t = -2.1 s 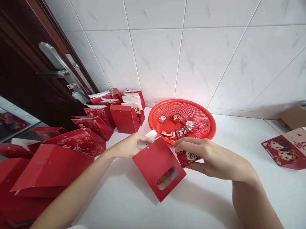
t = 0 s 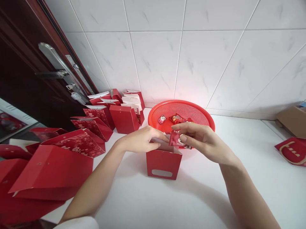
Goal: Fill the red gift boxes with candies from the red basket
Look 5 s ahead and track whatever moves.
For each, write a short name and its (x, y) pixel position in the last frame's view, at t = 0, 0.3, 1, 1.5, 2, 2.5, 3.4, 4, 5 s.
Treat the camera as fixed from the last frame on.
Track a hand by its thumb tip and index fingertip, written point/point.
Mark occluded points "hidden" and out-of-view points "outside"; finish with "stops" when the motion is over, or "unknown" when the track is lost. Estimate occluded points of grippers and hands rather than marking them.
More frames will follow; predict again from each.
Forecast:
red gift box with window: (164, 162) (168, 161) (166, 162) (166, 161) (159, 151) (164, 150) (164, 143) (168, 144) (172, 141)
red candy packets with white label: (178, 140) (179, 144) (169, 145) (168, 151) (168, 159) (167, 168) (163, 163) (173, 165) (174, 161)
left hand: (159, 145)/(170, 150) (168, 144)/(171, 148) (168, 140)/(174, 143) (168, 141)/(175, 142) (144, 130)/(158, 126) (147, 131)/(160, 127) (152, 124)/(157, 118) (155, 122)/(156, 115) (159, 123)/(160, 117)
right hand: (179, 135)/(171, 129) (176, 143)/(171, 143) (173, 146)/(169, 151) (171, 145)/(165, 153) (175, 146)/(173, 137) (172, 151)/(170, 120) (178, 140)/(175, 126) (181, 136)/(179, 126) (184, 135)/(182, 126)

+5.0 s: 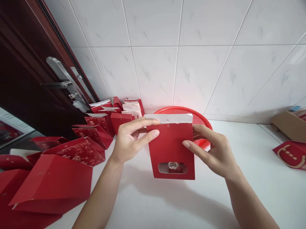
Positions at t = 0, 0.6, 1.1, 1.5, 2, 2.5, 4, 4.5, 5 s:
red candy packets with white label: (174, 167) (174, 165) (172, 164) (172, 158) (170, 159) (175, 164) (171, 163) (172, 162) (168, 163)
left hand: (159, 130)/(160, 125) (160, 131)/(159, 125) (161, 129)/(160, 115) (163, 126)/(158, 110) (162, 126)/(156, 111) (166, 127)/(165, 122) (165, 130)/(159, 125) (159, 125)/(161, 124) (155, 124)/(157, 120)
right hand: (183, 141)/(181, 133) (184, 142)/(183, 134) (183, 135)/(181, 129) (186, 128)/(183, 124) (186, 126)/(182, 122) (186, 127)/(182, 123) (188, 126)/(180, 129) (188, 125)/(183, 128) (188, 127)/(181, 127)

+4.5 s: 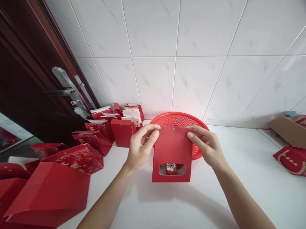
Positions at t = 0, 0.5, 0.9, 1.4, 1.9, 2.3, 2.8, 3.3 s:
red gift box with window: (173, 154) (169, 156) (165, 153) (165, 155) (173, 155) (177, 155) stops
red candy packets with white label: (171, 169) (167, 170) (163, 167) (163, 169) (172, 169) (177, 168) (176, 168) (175, 171)
left hand: (159, 132)/(160, 130) (154, 131)/(156, 126) (147, 130)/(151, 124) (147, 132)/(151, 127) (155, 132)/(159, 129) (160, 135)/(164, 135) (160, 134)/(164, 135) (160, 135)/(157, 146)
right hand: (187, 132)/(181, 134) (187, 133)/(180, 133) (181, 139)/(178, 136) (183, 135)/(178, 140) (188, 131)/(185, 138) (192, 130)/(187, 135) (190, 131)/(184, 135) (191, 132)/(193, 144)

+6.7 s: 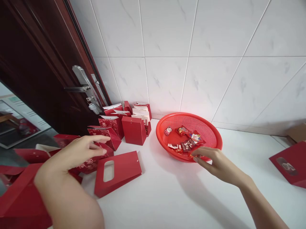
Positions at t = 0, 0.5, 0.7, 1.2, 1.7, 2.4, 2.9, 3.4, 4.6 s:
red gift box with window: (119, 172) (119, 172) (123, 168) (139, 165) (185, 165) (187, 169) (187, 172) (186, 173) (188, 175)
left hand: (111, 148)/(113, 139) (140, 152)/(142, 147) (142, 155)/(144, 151) (154, 147)/(153, 150) (174, 140)/(172, 142) (173, 151)/(172, 153) (175, 152)/(174, 157) (179, 160)/(177, 160) (168, 165)/(180, 153)
right hand: (195, 156)/(192, 162) (195, 156)/(192, 163) (195, 157)/(192, 162) (194, 156)/(191, 161) (194, 149)/(190, 154) (192, 150)/(207, 165) (192, 151)/(190, 155) (192, 151)/(193, 160) (201, 167)/(188, 149)

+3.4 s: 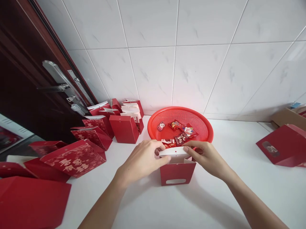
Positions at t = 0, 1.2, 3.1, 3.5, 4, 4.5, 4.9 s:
red gift box with window: (177, 169) (179, 171) (175, 183) stops
left hand: (170, 156)/(168, 157) (159, 162)/(171, 149) (166, 156)/(170, 151) (168, 139)/(169, 137) (176, 151)/(185, 148) (175, 148)/(177, 150) (177, 134)/(178, 128)
right hand: (183, 146)/(185, 155) (192, 161)/(179, 144) (176, 142)/(173, 143) (178, 129)/(175, 130) (186, 121)/(185, 121) (190, 126)/(188, 126) (190, 127)/(188, 128)

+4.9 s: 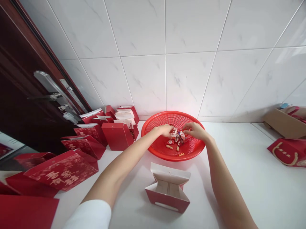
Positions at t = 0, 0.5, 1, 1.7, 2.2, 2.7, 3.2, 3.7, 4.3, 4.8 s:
small red and gold candy: hidden hidden (171, 133) (172, 131) (175, 130) (174, 129) (174, 131) (172, 128) (172, 126) (174, 133)
left hand: (172, 139)/(173, 132) (168, 137)/(166, 134) (171, 140)/(170, 136) (175, 136)/(168, 134) (181, 125)/(175, 129) (179, 121)/(172, 129) (176, 125)/(170, 132) (174, 126)/(171, 125) (172, 126)/(171, 124) (165, 133)/(167, 132)
right hand: (184, 131)/(182, 132) (185, 133)/(183, 133) (184, 135)/(183, 135) (184, 136)/(183, 137) (175, 137)/(177, 139) (173, 134)/(182, 135) (178, 136)/(181, 137) (172, 128)/(173, 129) (171, 128)/(173, 125) (175, 135)/(177, 133)

